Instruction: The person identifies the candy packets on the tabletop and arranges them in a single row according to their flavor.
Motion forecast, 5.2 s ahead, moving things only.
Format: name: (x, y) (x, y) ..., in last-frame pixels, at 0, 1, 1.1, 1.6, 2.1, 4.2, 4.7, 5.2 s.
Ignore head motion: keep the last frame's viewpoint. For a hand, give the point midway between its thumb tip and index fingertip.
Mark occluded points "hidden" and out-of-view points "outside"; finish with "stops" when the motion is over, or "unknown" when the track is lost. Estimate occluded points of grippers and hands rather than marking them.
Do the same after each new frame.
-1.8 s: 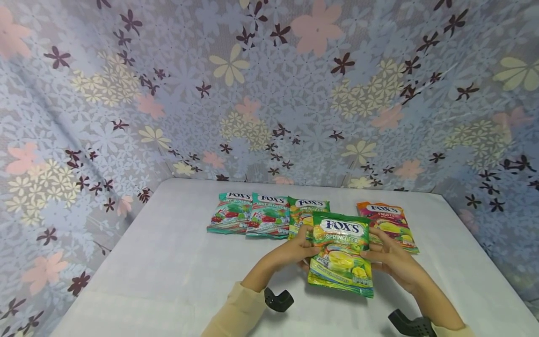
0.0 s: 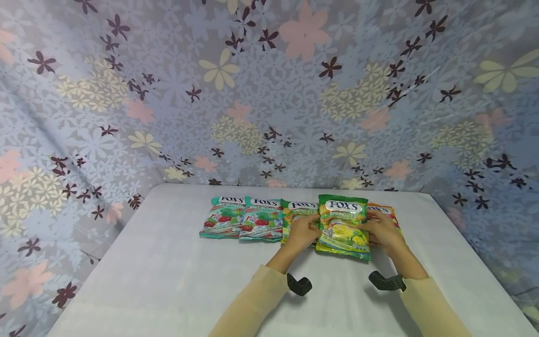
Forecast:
green Fox's Spring Tea candy packet: (343, 227) (342, 227) (342, 227) (342, 227) (342, 227) (332, 216) stops
orange Fox's Fruits candy packet: (385, 219) (385, 219) (385, 219) (385, 219) (385, 219) (396, 235) (396, 235) (389, 235)
left hand: (327, 223) (328, 223) (328, 224) (329, 224) (335, 215) unknown
right hand: (366, 216) (361, 217) (361, 217) (362, 219) (362, 218) (425, 229) (425, 228) unknown

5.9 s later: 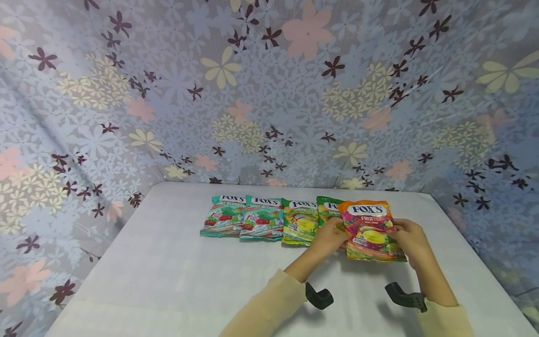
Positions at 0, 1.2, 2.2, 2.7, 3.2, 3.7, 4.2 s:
orange Fox's Fruits candy packet: (371, 231) (340, 226) (346, 236) (362, 237) (376, 237) (383, 233) (385, 232)
left hand: (354, 227) (324, 219) (331, 232) (345, 230) (355, 229) (371, 234) (376, 240)
right hand: (396, 225) (364, 220) (370, 229) (386, 231) (402, 231) (410, 228) (410, 227)

